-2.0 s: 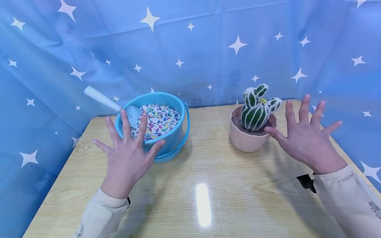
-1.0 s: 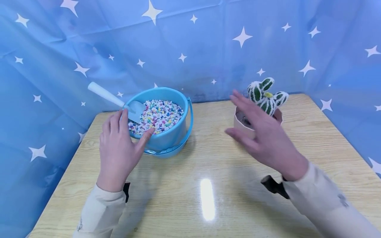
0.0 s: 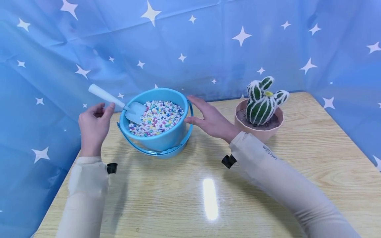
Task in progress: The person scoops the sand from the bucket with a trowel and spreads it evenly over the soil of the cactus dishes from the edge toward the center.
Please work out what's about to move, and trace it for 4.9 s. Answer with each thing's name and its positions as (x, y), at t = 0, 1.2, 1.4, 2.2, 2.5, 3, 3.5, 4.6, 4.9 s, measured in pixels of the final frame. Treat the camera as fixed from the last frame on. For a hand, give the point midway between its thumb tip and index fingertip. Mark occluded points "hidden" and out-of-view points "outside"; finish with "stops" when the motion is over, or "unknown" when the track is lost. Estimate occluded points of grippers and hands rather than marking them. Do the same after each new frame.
light blue trowel with white handle: (120, 104) (119, 108) (119, 110) (125, 112) (127, 112) (126, 113) (122, 113) (134, 106) (143, 104)
left hand: (113, 103) (101, 94) (101, 96) (104, 102) (106, 103) (105, 107) (98, 108) (109, 105) (116, 102)
right hand: (190, 107) (187, 108) (187, 108) (187, 109) (187, 109) (187, 109) (187, 108) (199, 105) (217, 108)

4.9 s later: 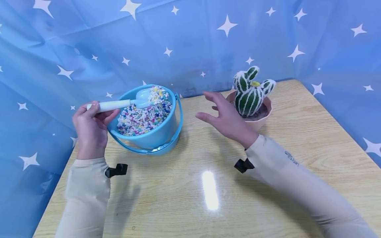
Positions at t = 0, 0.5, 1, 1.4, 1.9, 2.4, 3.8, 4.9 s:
light blue trowel with white handle: (128, 103) (143, 98) (154, 95) (161, 94) (174, 91) (188, 93) (195, 95) (198, 96)
left hand: (100, 103) (116, 95) (128, 90) (134, 88) (148, 84) (164, 83) (175, 82) (180, 79)
right hand: (204, 103) (237, 111) (262, 109) (269, 107) (270, 106) (269, 110) (264, 112) (260, 114)

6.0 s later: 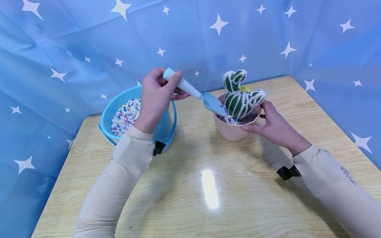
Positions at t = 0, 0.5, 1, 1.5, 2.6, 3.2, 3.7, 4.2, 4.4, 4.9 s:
light blue trowel with white handle: (197, 94) (199, 92) (153, 85) (109, 93) (98, 108) (102, 112) (107, 113) (107, 113) (107, 113) (105, 110)
left hand: (184, 74) (189, 71) (128, 67) (78, 75) (77, 87) (83, 95) (86, 99) (85, 103) (85, 106) (83, 108)

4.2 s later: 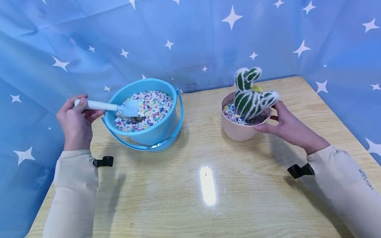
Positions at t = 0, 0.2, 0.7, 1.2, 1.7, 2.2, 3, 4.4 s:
light blue trowel with white handle: (112, 107) (112, 106) (110, 104) (117, 96) (132, 89) (160, 89) (184, 91) (193, 96)
left hand: (90, 96) (89, 98) (87, 101) (91, 94) (104, 87) (130, 82) (157, 79) (170, 81)

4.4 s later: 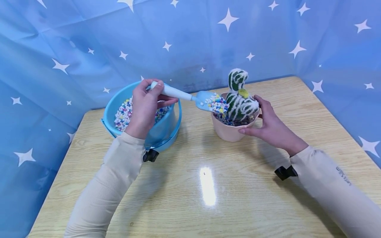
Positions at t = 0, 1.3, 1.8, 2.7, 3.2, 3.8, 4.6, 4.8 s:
light blue trowel with white handle: (189, 97) (191, 100) (192, 100) (194, 102) (195, 101) (199, 101) (168, 91) (136, 83)
left hand: (167, 83) (171, 81) (174, 80) (179, 79) (185, 78) (189, 77) (146, 69) (108, 64)

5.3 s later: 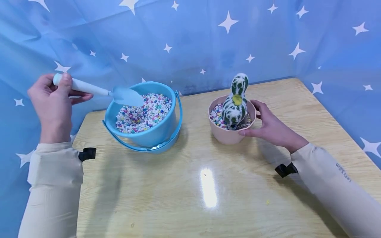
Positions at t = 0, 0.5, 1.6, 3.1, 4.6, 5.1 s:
light blue trowel with white handle: (102, 91) (95, 95) (109, 107) (114, 108) (117, 106) (116, 105)
left hand: (74, 74) (71, 76) (90, 92) (95, 95) (94, 101) (92, 102)

